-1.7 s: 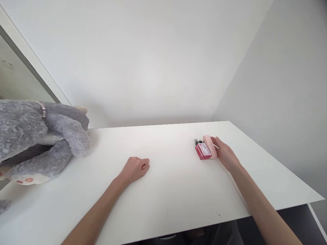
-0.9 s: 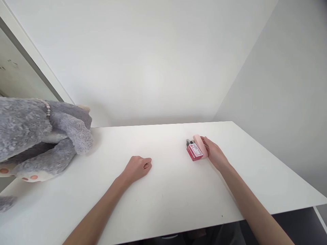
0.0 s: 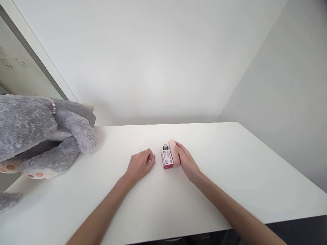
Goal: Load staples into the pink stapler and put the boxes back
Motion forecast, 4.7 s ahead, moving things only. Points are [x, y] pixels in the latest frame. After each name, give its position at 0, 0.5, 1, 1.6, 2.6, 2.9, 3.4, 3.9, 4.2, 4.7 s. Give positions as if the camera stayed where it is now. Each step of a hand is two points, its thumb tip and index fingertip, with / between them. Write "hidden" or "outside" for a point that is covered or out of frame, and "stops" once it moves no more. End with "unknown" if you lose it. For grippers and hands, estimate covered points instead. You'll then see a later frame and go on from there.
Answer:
red and white staple box: [168, 157] [167, 157] [167, 157] [142, 143] [126, 146] [121, 147] [118, 150] [114, 155] stops
red and white staple box: [168, 164] [168, 164] [167, 163] [142, 148] hidden hidden hidden [121, 151] stops
red and white staple box: [168, 167] [168, 167] [168, 166] [143, 151] [143, 140] [139, 141] [134, 144] [128, 147] stops
black binder clips: [166, 147] [166, 147] [165, 149] [165, 149] [165, 149] [165, 149] [165, 149] [165, 149] [159, 148] [134, 141]
left hand: [152, 157]/[149, 161] [167, 170]/[161, 151] [166, 169]/[161, 152] [143, 153]/[134, 139] [142, 151]/[145, 142] [140, 150]/[143, 141] [137, 148]/[138, 143] [153, 155]/[155, 145] [159, 162]/[164, 149] [146, 151]/[141, 139]
right hand: [176, 144]/[173, 141] [178, 144]/[175, 139] [186, 140]/[183, 140] [182, 143]/[180, 143] [178, 145]/[177, 144] [178, 145]/[177, 144] [177, 144]/[175, 143] [171, 148]/[171, 143] [169, 149]/[168, 144] [169, 150]/[168, 145]

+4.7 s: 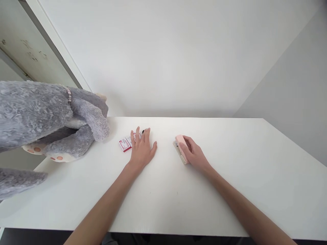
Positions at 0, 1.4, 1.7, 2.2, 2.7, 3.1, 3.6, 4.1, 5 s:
pink stapler: [182, 149] [177, 149] [177, 150] [177, 149] [176, 149] [176, 149] [176, 150] stops
left hand: [155, 142]/[151, 130] [172, 155]/[170, 153] [173, 155]/[169, 155] [173, 156]/[168, 155] [173, 156]/[170, 154] [173, 156]/[171, 154] [173, 158]/[171, 157] [173, 158]/[172, 155] [169, 159]/[174, 158]
right hand: [180, 143]/[179, 138] [177, 149]/[174, 147] [178, 150]/[174, 147] [178, 150]/[174, 147] [178, 150]/[174, 147] [178, 149]/[174, 147] [177, 149]/[172, 146] stops

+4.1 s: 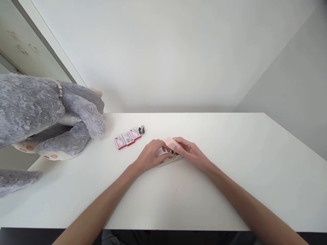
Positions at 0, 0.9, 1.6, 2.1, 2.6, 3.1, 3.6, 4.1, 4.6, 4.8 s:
pink stapler: [174, 148] [174, 149] [173, 149] [173, 150] [174, 146] [174, 139] [170, 140] [170, 140] [167, 140] [161, 136]
silver strip of staples: hidden hidden hidden hidden [153, 140] [161, 144] [170, 148] [180, 139] [186, 132] [185, 132]
left hand: [172, 155]/[171, 152] [168, 156]/[172, 155] [167, 155]/[171, 154] [164, 153]/[165, 153] [153, 139]/[152, 139] [162, 138]/[160, 135] [172, 149]/[167, 142] [171, 148]/[170, 151] [173, 156]/[179, 144] [168, 149]/[172, 138]
right hand: [175, 146]/[168, 144] [176, 146]/[169, 145] [175, 148]/[168, 146] [176, 147]/[169, 145] [176, 144]/[171, 140] [176, 143]/[174, 132] [171, 154]/[168, 145] [178, 142]/[176, 139] [188, 133]/[185, 132] [187, 134]/[184, 133]

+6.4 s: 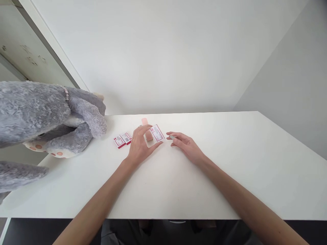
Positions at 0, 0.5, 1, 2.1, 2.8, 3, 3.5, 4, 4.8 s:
pink stapler: [147, 129] [147, 129] [147, 129] [147, 129] [147, 129] [147, 129] [147, 129] [147, 129] [140, 125]
red and white staple box: [157, 133] [164, 139] [164, 141] [161, 137] [164, 138] [165, 139] [144, 134] [138, 137] [132, 137]
silver strip of staples: [172, 137] [170, 144] [172, 146] [172, 139] hidden hidden hidden hidden hidden
left hand: [160, 141]/[151, 128] [161, 140]/[157, 131] [162, 137]/[160, 136] [159, 136]/[157, 131] [161, 138]/[162, 131] [164, 141]/[166, 130] [141, 127]/[147, 125] [133, 130]/[137, 126] [149, 139]/[154, 132]
right hand: [173, 139]/[168, 137] [172, 146]/[165, 145] [175, 144]/[169, 143] [169, 141]/[172, 138] [174, 137]/[171, 136] [172, 140]/[169, 137] [169, 145]/[166, 138] [169, 148]/[166, 144] [168, 149]/[165, 148]

